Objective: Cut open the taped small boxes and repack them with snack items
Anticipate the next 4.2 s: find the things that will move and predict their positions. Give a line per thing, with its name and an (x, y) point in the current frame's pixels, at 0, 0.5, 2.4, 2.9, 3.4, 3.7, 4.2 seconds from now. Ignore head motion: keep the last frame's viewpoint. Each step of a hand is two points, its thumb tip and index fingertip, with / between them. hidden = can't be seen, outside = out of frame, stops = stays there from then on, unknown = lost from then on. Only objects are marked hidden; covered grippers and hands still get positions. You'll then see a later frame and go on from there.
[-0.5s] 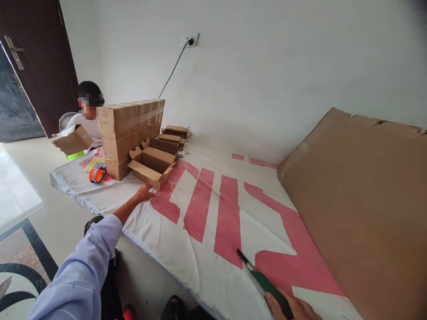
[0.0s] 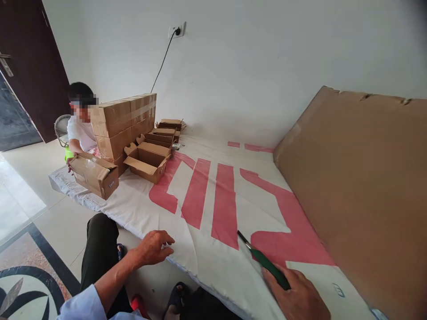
green utility knife: (264, 261) hidden (265, 262) (268, 259) (237, 231) (210, 218) (187, 207)
small taped cardboard box: (95, 174) (95, 174) (173, 221) (174, 222) (174, 224) (174, 226) (173, 228)
left hand: (171, 253)/(175, 248) (149, 229)/(152, 223) (149, 203)/(146, 205) (151, 206)/(147, 207) (149, 209)/(153, 206) (149, 214)/(153, 206) (149, 215)/(153, 205)

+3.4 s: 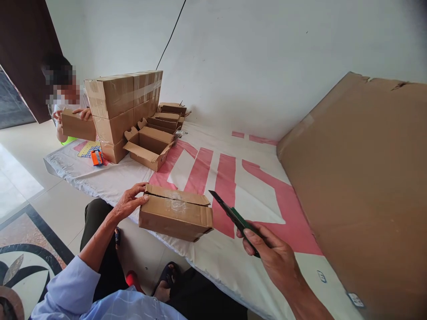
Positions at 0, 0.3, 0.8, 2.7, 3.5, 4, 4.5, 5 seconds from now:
green utility knife: (237, 220) (210, 210) (183, 207) (237, 211) (231, 215) (240, 220) (283, 251) (333, 288)
small taped cardboard box: (175, 212) (175, 214) (174, 216) (178, 214) (182, 217) stops
left hand: (149, 197)/(153, 194) (149, 202)/(153, 194) (149, 203)/(153, 193) (150, 203)/(154, 194) (155, 204)/(159, 195) (156, 205)/(159, 196) (154, 196)/(161, 193) (156, 205)/(162, 190)
right hand: (244, 227)/(237, 228) (218, 213)/(213, 212) (194, 199)/(189, 201) (209, 199)/(204, 204) (208, 204)/(200, 208) (219, 210)/(213, 214) unknown

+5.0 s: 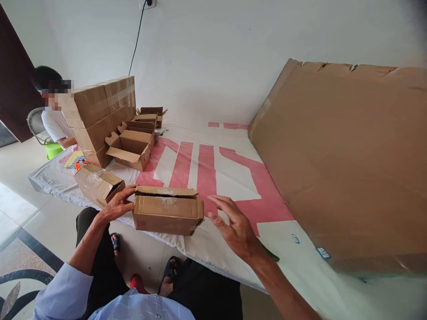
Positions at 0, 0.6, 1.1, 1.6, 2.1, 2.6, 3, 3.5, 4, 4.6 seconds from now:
small taped cardboard box: (167, 211) (166, 208) (166, 210) (168, 208) (169, 210) (170, 211) (171, 212) (173, 214) (174, 211) (175, 218)
purple soft pack: hidden (163, 208) (163, 208) (163, 208) (163, 208) (164, 210) (164, 206) (165, 206) (165, 204) (181, 187)
small taped cardboard box: (99, 185) (99, 185) (99, 185) (99, 185) (99, 185) (99, 185) (99, 185) (97, 192) (91, 190) (91, 190)
left hand: (140, 205)/(145, 190) (142, 219)/(141, 182) (147, 225)/(144, 182) (147, 227)/(144, 182) (147, 230)/(152, 200) (148, 231)/(152, 203) (150, 229)/(151, 194) (116, 192)/(121, 183) (154, 212)/(153, 188) (156, 207)/(152, 181)
right hand: (210, 211)/(207, 199) (191, 238)/(186, 233) (178, 211)/(173, 212) (205, 206)/(209, 216) (185, 213)/(178, 206) (180, 214)/(178, 210) (181, 212)/(177, 201) (178, 212)/(177, 199) (178, 209)/(176, 195) (200, 180)/(198, 176)

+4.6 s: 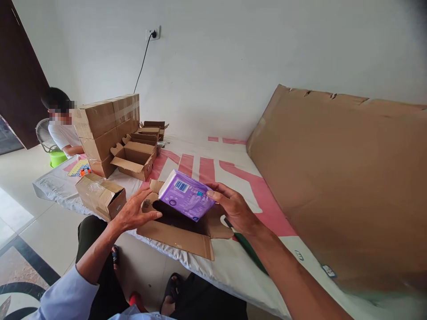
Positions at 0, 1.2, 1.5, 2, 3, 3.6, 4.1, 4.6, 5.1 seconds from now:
small taped cardboard box: (180, 226) (175, 225) (175, 225) (175, 225) (175, 225) (175, 225) (174, 217) (153, 186) (152, 188)
purple soft pack: (186, 196) (170, 190) (172, 189) (173, 188) (167, 180) (165, 181) (208, 165) (192, 185) (171, 186)
left hand: (161, 215)/(157, 191) (159, 197)/(161, 185) (160, 198)/(163, 187) (156, 197)/(161, 186) (154, 188)/(158, 182) (153, 189)/(157, 184) (172, 243)/(174, 224) (134, 188)/(138, 193) (131, 199)/(130, 206)
right hand: (204, 190)/(201, 188) (186, 188)/(177, 187) (188, 186)/(177, 185) (188, 187)/(177, 187) (178, 183)/(171, 181) (176, 183)/(170, 180) (214, 173)/(215, 172) (193, 192)/(200, 189) (166, 191)/(168, 187)

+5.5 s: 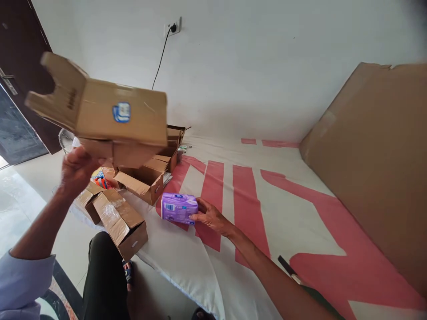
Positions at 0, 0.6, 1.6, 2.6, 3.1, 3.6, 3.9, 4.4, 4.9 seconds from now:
green utility knife: (312, 294) (312, 294) (312, 294) (312, 294) (312, 294) (312, 294) (312, 294) (312, 294) (323, 307)
small taped cardboard box: (113, 120) (97, 126) (145, 179) (155, 170) (149, 173) stops
purple soft pack: (179, 208) (141, 199) (165, 177) hidden hidden hidden hidden hidden hidden
small taped cardboard box: (120, 223) (120, 223) (120, 223) (120, 223) (117, 232) (148, 229) (174, 236) (185, 242) (186, 247)
left hand: (109, 161)/(105, 155) (87, 161)/(85, 154) (129, 184)/(132, 187) (156, 174)/(154, 168) (97, 200)/(97, 195) (126, 231)/(123, 217) (139, 217)/(140, 211) (151, 227)/(149, 230) (150, 215)/(157, 218)
right hand: (190, 217)/(187, 203) (150, 209)/(150, 201) (160, 182)/(163, 178) (177, 187)/(176, 178) (151, 261)/(165, 228) (162, 257)/(178, 220) (206, 267)/(208, 223) (230, 270)/(219, 245) (320, 316)/(320, 311)

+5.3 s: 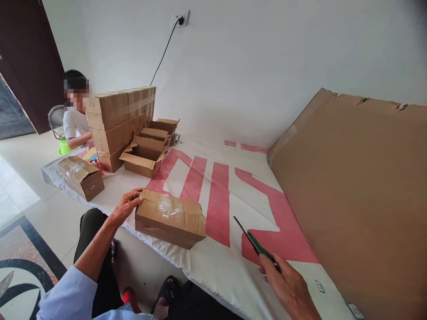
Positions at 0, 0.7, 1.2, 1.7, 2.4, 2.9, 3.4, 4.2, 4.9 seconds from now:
green utility knife: (258, 246) (171, 204) (168, 203) (163, 197) (172, 201) hidden hidden hidden (239, 251)
left hand: (145, 198)/(146, 202) (145, 202)/(151, 200) (145, 204)/(152, 201) (143, 210)/(151, 202) (144, 213)/(152, 203) (146, 214)/(153, 202) (150, 213)/(156, 199) (138, 228)/(146, 192) (142, 230)/(142, 188)
right hand: (259, 252)/(256, 254) (178, 205)/(178, 213) (174, 201)/(178, 212) (170, 196)/(183, 206) (179, 199)/(191, 211) unknown

